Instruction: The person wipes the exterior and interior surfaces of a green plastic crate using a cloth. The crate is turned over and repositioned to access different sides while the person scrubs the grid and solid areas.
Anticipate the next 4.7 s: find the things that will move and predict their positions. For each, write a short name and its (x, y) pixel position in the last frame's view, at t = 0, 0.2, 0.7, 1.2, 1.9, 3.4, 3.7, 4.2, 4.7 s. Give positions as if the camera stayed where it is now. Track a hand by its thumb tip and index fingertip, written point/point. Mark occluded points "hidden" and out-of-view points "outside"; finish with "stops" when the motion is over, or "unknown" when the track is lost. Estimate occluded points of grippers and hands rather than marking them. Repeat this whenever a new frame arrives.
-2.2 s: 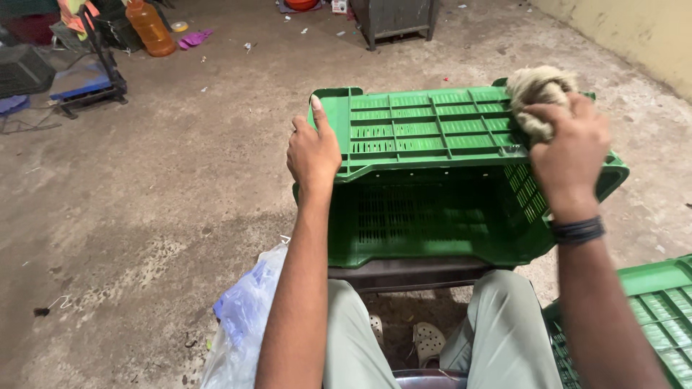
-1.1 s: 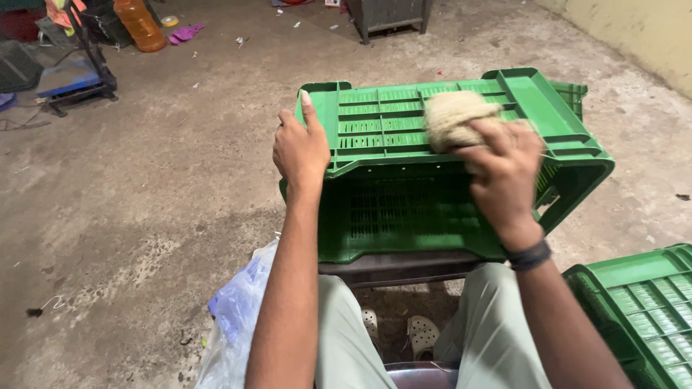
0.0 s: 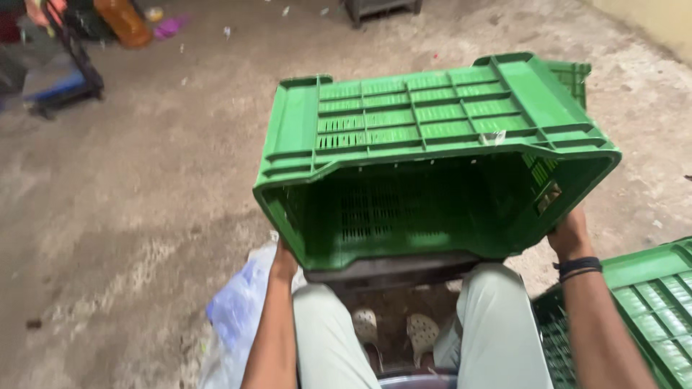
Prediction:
green plastic crate: (432, 168) (432, 151) (420, 177) (403, 180) (413, 181) stops
beige cleaning cloth: hidden hidden (572, 115) (517, 114) (500, 92) (341, 153) (393, 88) (290, 112) (293, 125)
left hand: (286, 226)/(297, 215) (251, 190)/(283, 182) (244, 114)/(264, 145) (348, 126)/(325, 109) (429, 136)/(391, 115) (292, 136)/(277, 128) (288, 136)/(274, 128) (259, 125)/(260, 128) (249, 129)/(253, 117)
right hand: (558, 182)/(551, 186) (587, 154)/(573, 157) (556, 104)/(543, 104) (531, 152)/(516, 121) (505, 129)/(497, 124) (363, 200)/(349, 186) (409, 105)/(401, 102) (279, 144)/(279, 143) (300, 167)/(276, 161)

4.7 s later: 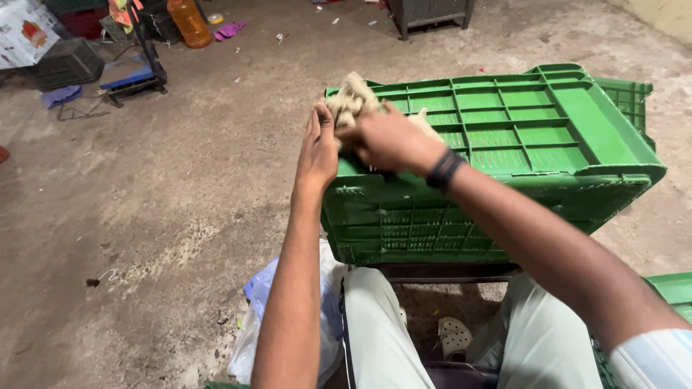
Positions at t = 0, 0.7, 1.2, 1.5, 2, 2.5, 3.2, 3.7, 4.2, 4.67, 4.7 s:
green plastic crate: (481, 168) (488, 166) (487, 167) (489, 167) (478, 168) (467, 170) stops
beige cleaning cloth: (359, 108) (365, 134) (468, 98) (421, 144) (542, 105) (539, 111) (476, 123) (590, 89) (585, 96) (496, 105) (478, 107)
left hand: (321, 108)/(318, 99) (314, 107)/(308, 103) (325, 104)/(323, 105) (343, 104)/(335, 107) (370, 123)/(353, 97) (412, 130)/(396, 110) (404, 116)/(396, 113) (413, 121)/(395, 109) (397, 137)/(404, 111) (404, 107)/(394, 94) (402, 105)/(392, 91)
right hand: (361, 150)/(338, 143) (377, 173)/(351, 175) (490, 144)/(479, 123) (401, 173)/(384, 159) (531, 146)/(535, 129) (540, 147)/(542, 119) (507, 163)/(494, 142) (604, 130)/(597, 107) (599, 135)/(593, 117) (467, 134)/(456, 111) (448, 136)/(435, 115)

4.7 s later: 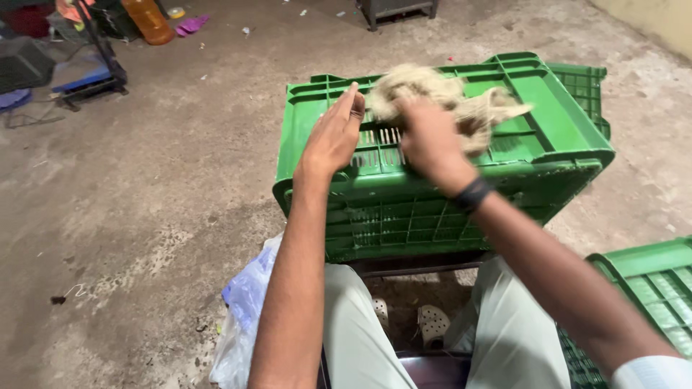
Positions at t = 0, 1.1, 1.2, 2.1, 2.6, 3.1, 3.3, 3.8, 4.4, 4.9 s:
beige cleaning cloth: (438, 99) (354, 89) (351, 86) (496, 81) (422, 125) (419, 127) (373, 131) (353, 81) (465, 131) (388, 131)
left hand: (363, 100)/(354, 86) (342, 93)/(314, 77) (347, 95)/(316, 76) (357, 100)/(326, 97) (356, 99)/(331, 104) (344, 88)/(326, 96) (267, 88)/(294, 100) (285, 85)/(293, 93) (304, 86)/(309, 103) (316, 87)/(312, 101)
right hand: (411, 129)/(397, 109) (333, 123)/(323, 112) (375, 119)/(356, 116) (493, 109)/(485, 92) (450, 162)/(425, 140) (393, 170)/(377, 141) (350, 178)/(331, 160) (349, 109)/(330, 105) (524, 176)/(484, 158) (400, 175)/(366, 156)

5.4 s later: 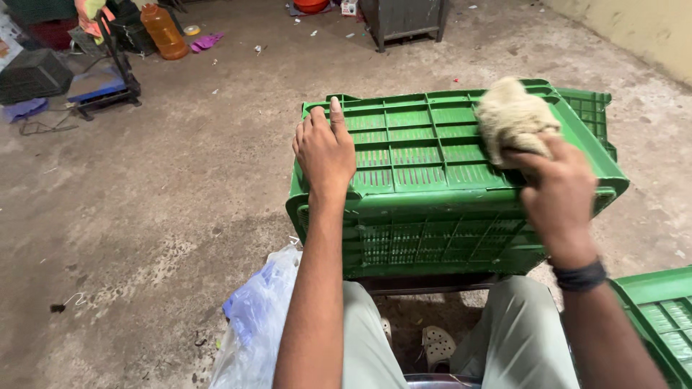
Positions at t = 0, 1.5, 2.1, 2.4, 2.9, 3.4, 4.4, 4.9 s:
green plastic crate: (446, 180) (447, 110) (435, 162) (443, 147) (445, 126) (441, 120) (452, 124) (434, 146)
beige cleaning cloth: (514, 121) hidden (529, 45) (632, 56) (569, 141) (523, 198) (540, 124) (517, 174)
left hand: (335, 104)/(328, 118) (339, 284)/(372, 238) (398, 238)/(394, 238) (407, 233)/(403, 232) (419, 220)/(415, 219) (427, 213)/(422, 205) (437, 214)/(434, 211) (424, 231)/(420, 224)
right hand: (529, 175)/(509, 157) (557, 7)/outside (579, 27)/(548, 31) (671, 88)/(680, 69) (597, 119)/(636, 76) (560, 203)/(557, 168) (573, 127)/(578, 90) (555, 165)/(562, 129)

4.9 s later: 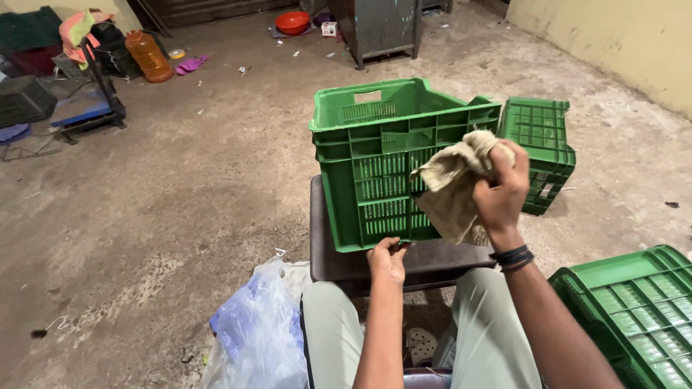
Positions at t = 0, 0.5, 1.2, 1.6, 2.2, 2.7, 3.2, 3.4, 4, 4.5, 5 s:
beige cleaning cloth: (460, 184) (449, 221) (446, 229) (428, 136) (414, 178) (434, 195) (422, 121) (417, 146) (432, 186) (402, 207) (404, 161)
left hand: (395, 240)/(392, 234) (392, 233)/(388, 226) (390, 230)/(385, 224) (385, 239)/(383, 233) (378, 232)/(380, 226) (388, 241)/(385, 230) (390, 242)/(383, 230) (390, 237)/(386, 226) (374, 223)/(382, 222) (376, 217)/(385, 215) (384, 228)/(385, 221)
right hand: (490, 174)/(490, 144) (470, 235)/(465, 210) (472, 241)/(469, 215) (440, 127)/(439, 101) (417, 182)/(411, 161) (444, 223)/(444, 194) (441, 130)/(461, 95) (420, 163)/(429, 143) (437, 188)/(458, 167) (406, 213)/(416, 195) (405, 159)/(421, 139)

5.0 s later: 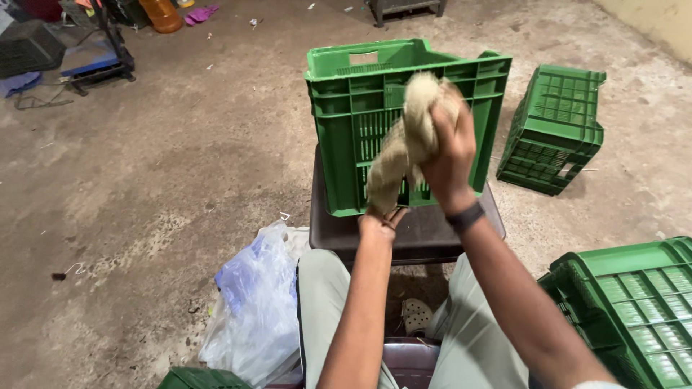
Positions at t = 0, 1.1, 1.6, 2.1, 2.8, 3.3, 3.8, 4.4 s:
green plastic crate: (402, 128) (404, 126) (409, 115) (421, 117) (400, 113) (402, 117) (404, 130) (399, 130)
beige cleaning cloth: (411, 130) (341, 116) (393, 177) (359, 80) (346, 125) (372, 173) (391, 147) (424, 133)
left hand: (388, 200)/(391, 193) (386, 201)/(372, 195) (387, 187)/(383, 182) (402, 195)/(390, 189) (357, 189)/(358, 183) (378, 197)/(372, 190) (381, 208)/(376, 202) (385, 210)/(379, 206)
right hand: (413, 128)/(431, 107) (330, 140)/(339, 101) (391, 200)/(389, 179) (349, 76)/(338, 64) (321, 131)/(318, 113) (391, 162)/(375, 153) (402, 159)/(406, 140) (415, 136)/(423, 122)

